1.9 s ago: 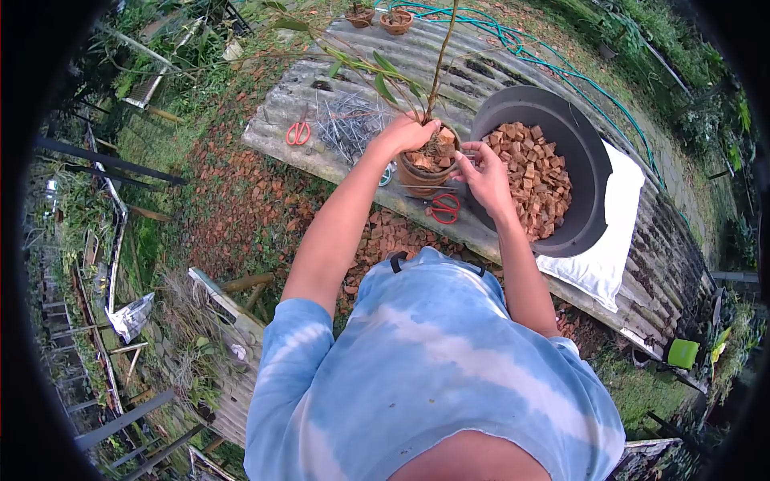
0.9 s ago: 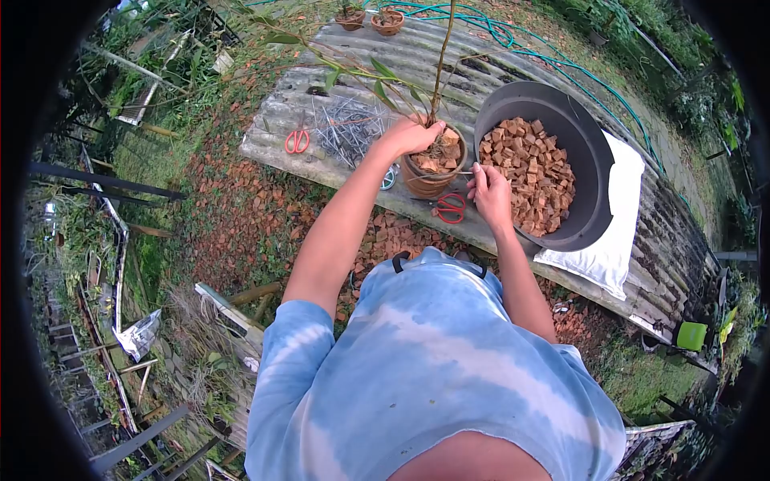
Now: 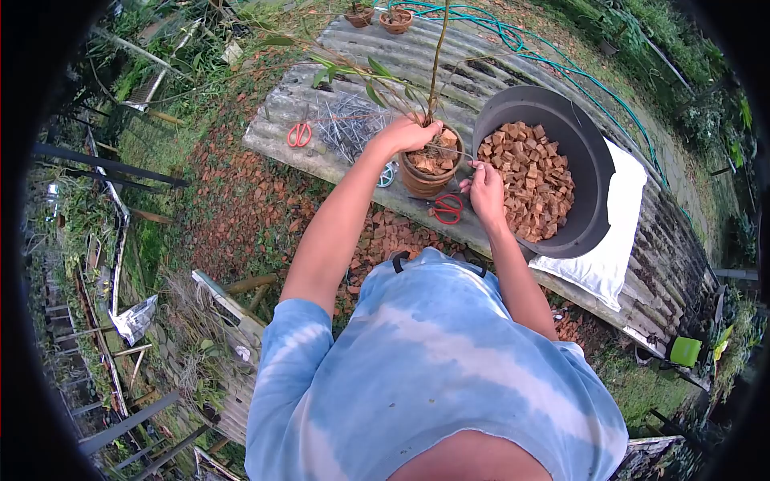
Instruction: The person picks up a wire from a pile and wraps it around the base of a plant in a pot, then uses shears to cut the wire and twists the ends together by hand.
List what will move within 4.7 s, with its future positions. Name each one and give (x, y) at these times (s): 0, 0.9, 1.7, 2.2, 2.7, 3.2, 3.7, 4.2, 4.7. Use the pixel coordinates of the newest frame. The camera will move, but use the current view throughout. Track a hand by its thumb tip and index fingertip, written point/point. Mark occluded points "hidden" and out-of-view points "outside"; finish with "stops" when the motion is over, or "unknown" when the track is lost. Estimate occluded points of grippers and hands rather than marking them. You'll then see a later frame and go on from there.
piece of thin grey wire: (457, 153) (470, 150) (448, 160) (446, 151) (457, 147) (456, 148) (460, 146) (444, 154) (438, 163)
right hand: (481, 163)/(469, 164) (492, 160)/(485, 158) (449, 177)/(452, 165) (449, 164)/(454, 155) (464, 160)/(469, 151) (462, 160)/(468, 152) (468, 158)/(467, 151) (447, 163)/(450, 157) (436, 172)/(444, 164)

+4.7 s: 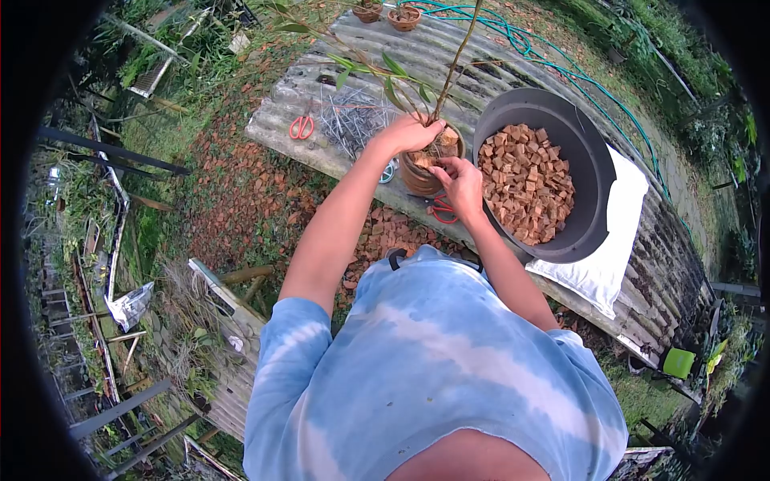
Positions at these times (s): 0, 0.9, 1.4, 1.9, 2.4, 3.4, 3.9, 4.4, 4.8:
piece of thin grey wire: (438, 161) (440, 166) (448, 170) (453, 166) (467, 183) (437, 171) (446, 175) (442, 182) (440, 169)
right hand: (436, 169)/(444, 162) (445, 179)/(441, 173) (446, 181)/(451, 165) (457, 178)/(457, 161) (492, 196)/(490, 181) (452, 177)/(447, 164) (458, 172)/(448, 161) (449, 184)/(437, 179) (450, 162)/(448, 156)

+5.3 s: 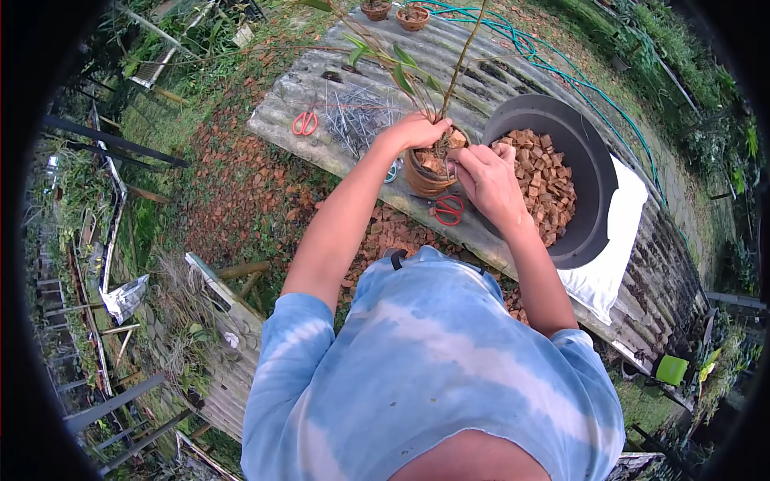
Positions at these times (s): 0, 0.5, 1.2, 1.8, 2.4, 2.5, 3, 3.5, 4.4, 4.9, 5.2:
orchid plant with long canes: (430, 89) (429, 89) (433, 90) (435, 90) (445, 92) (452, 91) (443, 88) (441, 90) (436, 91) (428, 87) (431, 86)
piece of thin grey wire: (448, 166) (430, 179) (445, 169) (449, 170) (451, 162) (451, 161) (448, 157) (440, 172) (459, 141) (464, 141) (464, 130)
right hand: (454, 166)/(454, 160) (437, 189)/(432, 178) (455, 171)/(455, 168) (457, 166)/(454, 166) (460, 165)/(459, 161) (460, 162)/(459, 158) (459, 168)/(457, 159) (453, 166)/(458, 144) (456, 147)/(464, 131) (463, 148)/(466, 137) (465, 135)/(468, 126)

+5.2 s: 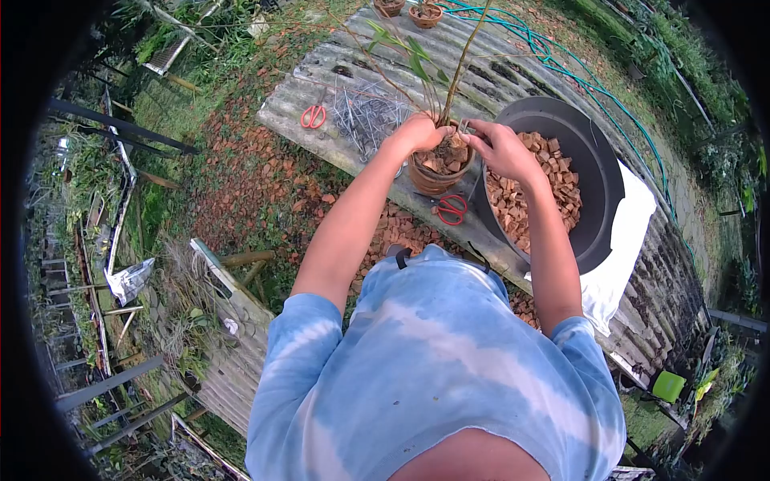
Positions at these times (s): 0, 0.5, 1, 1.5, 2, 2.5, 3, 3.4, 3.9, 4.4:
piece of thin grey wire: (464, 130) (468, 175) (463, 182) (470, 152) (467, 160) (476, 160) (471, 158) (464, 171) (459, 173) (455, 172)
right hand: (465, 135)/(469, 127) (463, 147)/(467, 141) (469, 160)/(480, 158) (485, 154)/(476, 161) (491, 164)/(481, 164) (510, 171)/(499, 171) (484, 166)/(478, 166) (471, 175)/(472, 182) (471, 174)/(467, 179) (464, 178)/(469, 188)

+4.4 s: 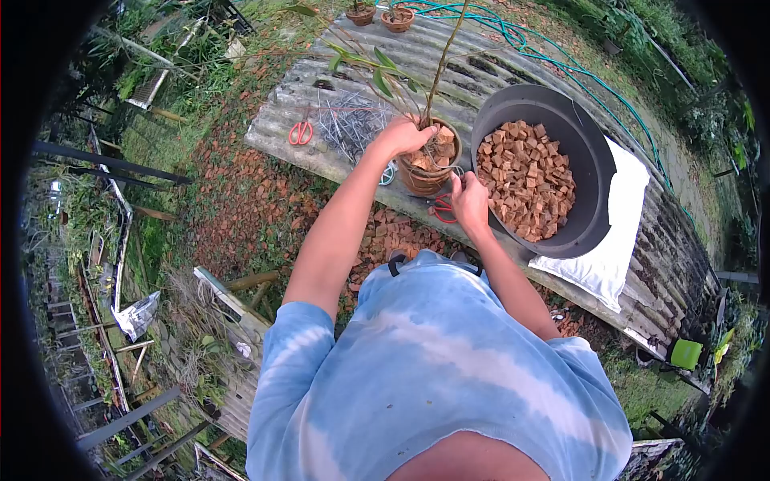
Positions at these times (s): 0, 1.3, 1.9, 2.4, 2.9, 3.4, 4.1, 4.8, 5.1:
piece of thin grey wire: (445, 170) (437, 162) (432, 162) (428, 162) (429, 167) (428, 170) (432, 178) stops
right hand: (455, 175)/(461, 183) (446, 167)/(450, 167) (431, 160)/(426, 158) (433, 164)/(433, 156) (433, 168)/(434, 162) (438, 171)/(438, 163) (443, 179)/(446, 173) (441, 183)/(451, 176) (440, 182)/(444, 166)

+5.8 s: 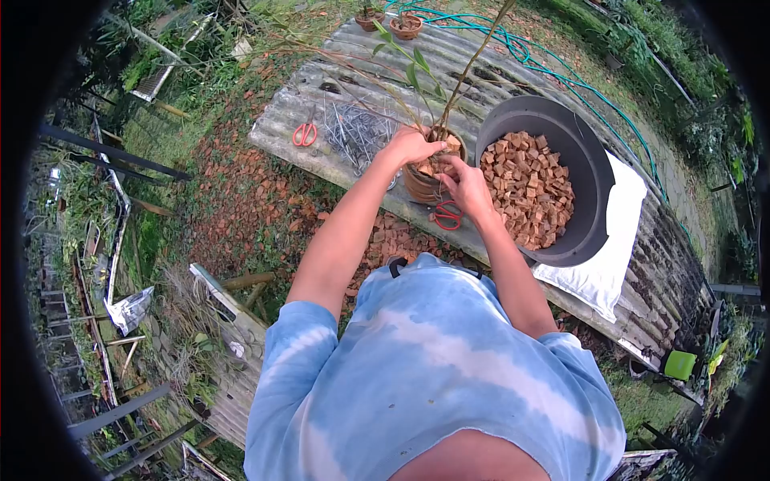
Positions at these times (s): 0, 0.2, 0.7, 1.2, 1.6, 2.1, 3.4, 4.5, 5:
orchid plant with long canes: (433, 97) (438, 99) (431, 99) (431, 99) (419, 101) (417, 100) (416, 100) (428, 99) (427, 100)
piece of thin grey wire: (436, 173) (434, 176) (435, 173) (432, 176) (434, 170) (442, 182) (435, 158) (441, 175) (439, 175)
right hand: (440, 177)/(445, 166) (442, 177)/(448, 168) (440, 175)/(448, 169) (439, 178)/(446, 173) (436, 171)/(436, 168) (435, 169)/(433, 166) (439, 153)/(444, 152) (449, 181)/(455, 176) (443, 176)/(447, 176)

